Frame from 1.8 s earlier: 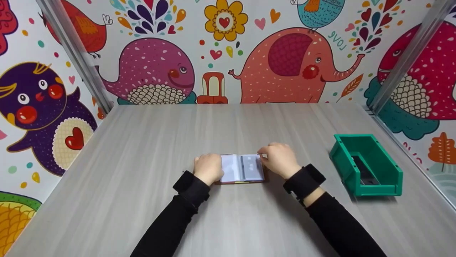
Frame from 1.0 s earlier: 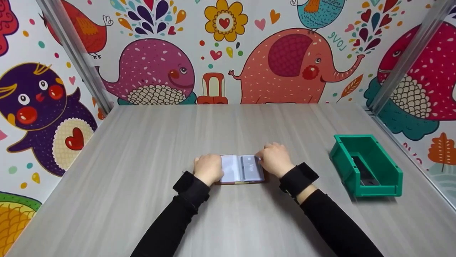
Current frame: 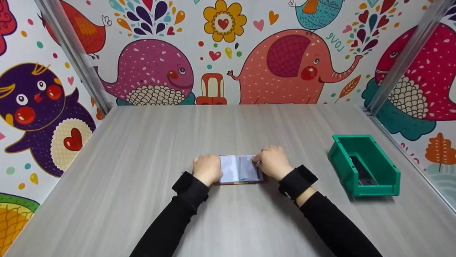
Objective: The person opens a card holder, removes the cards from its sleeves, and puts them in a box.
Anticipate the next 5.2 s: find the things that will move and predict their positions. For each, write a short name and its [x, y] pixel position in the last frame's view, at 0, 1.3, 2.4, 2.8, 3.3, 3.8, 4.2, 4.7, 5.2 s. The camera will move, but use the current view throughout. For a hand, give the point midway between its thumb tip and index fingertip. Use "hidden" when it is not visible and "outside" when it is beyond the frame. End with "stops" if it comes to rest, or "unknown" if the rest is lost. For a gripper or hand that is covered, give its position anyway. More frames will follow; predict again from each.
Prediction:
left hand: [218, 174] [218, 175] [242, 178] [238, 177] [235, 176] [229, 174] [223, 171] [218, 174] [216, 176]
right hand: [255, 166] [246, 171] [247, 172] stops

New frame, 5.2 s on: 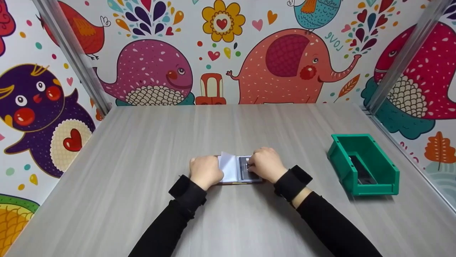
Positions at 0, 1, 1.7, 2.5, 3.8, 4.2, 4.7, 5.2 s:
left hand: [216, 176] [215, 177] [215, 175] [215, 175] [216, 175] [216, 175] [228, 173] [237, 175]

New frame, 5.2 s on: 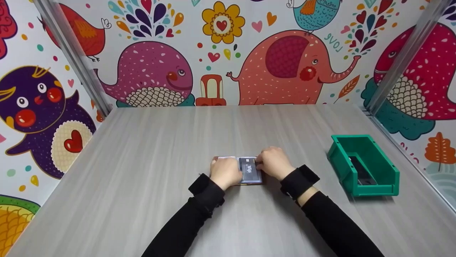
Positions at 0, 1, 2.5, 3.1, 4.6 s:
black VIP card: [248, 169] [248, 169] [238, 168] [237, 168] [234, 159]
left hand: [237, 176] [239, 175] [228, 177] [227, 177] [223, 171]

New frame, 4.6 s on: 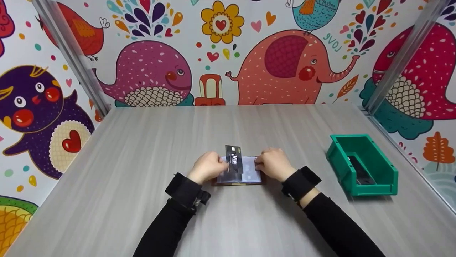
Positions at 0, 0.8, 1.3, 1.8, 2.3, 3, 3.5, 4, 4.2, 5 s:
black VIP card: [234, 159] [241, 155] [244, 155] [244, 155] [245, 154] [264, 150] [294, 146] [322, 140] [335, 139] [361, 143]
left hand: [222, 171] [230, 168] [232, 168] [233, 168] [235, 168] [222, 172] [218, 176] stops
right hand: [256, 170] [255, 160] [252, 164] [252, 164] [255, 163] [275, 157] [304, 154] [333, 150] [347, 149] [371, 152]

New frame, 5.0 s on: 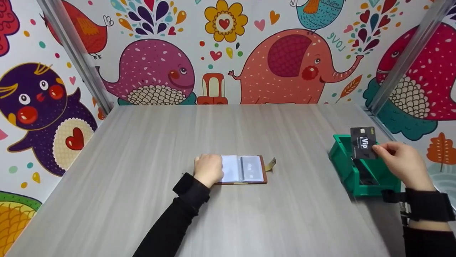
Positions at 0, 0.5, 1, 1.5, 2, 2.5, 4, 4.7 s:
black VIP card: [364, 143] [368, 148] [362, 170] stops
right hand: [375, 153] [379, 159] [378, 159] [375, 155] [366, 152] [347, 152] [275, 158] [261, 161]

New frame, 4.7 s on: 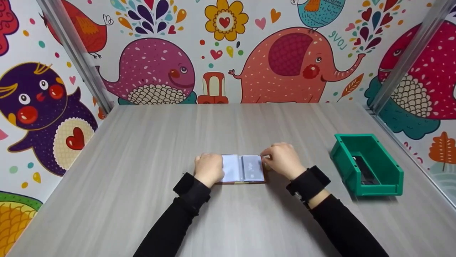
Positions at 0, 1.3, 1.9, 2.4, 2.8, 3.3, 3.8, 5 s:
left hand: [219, 174] [219, 174] [219, 175] [219, 174] [219, 174] [218, 174] [219, 174] [248, 175]
right hand: [262, 161] [259, 165] [258, 166] [257, 167] [254, 168] stops

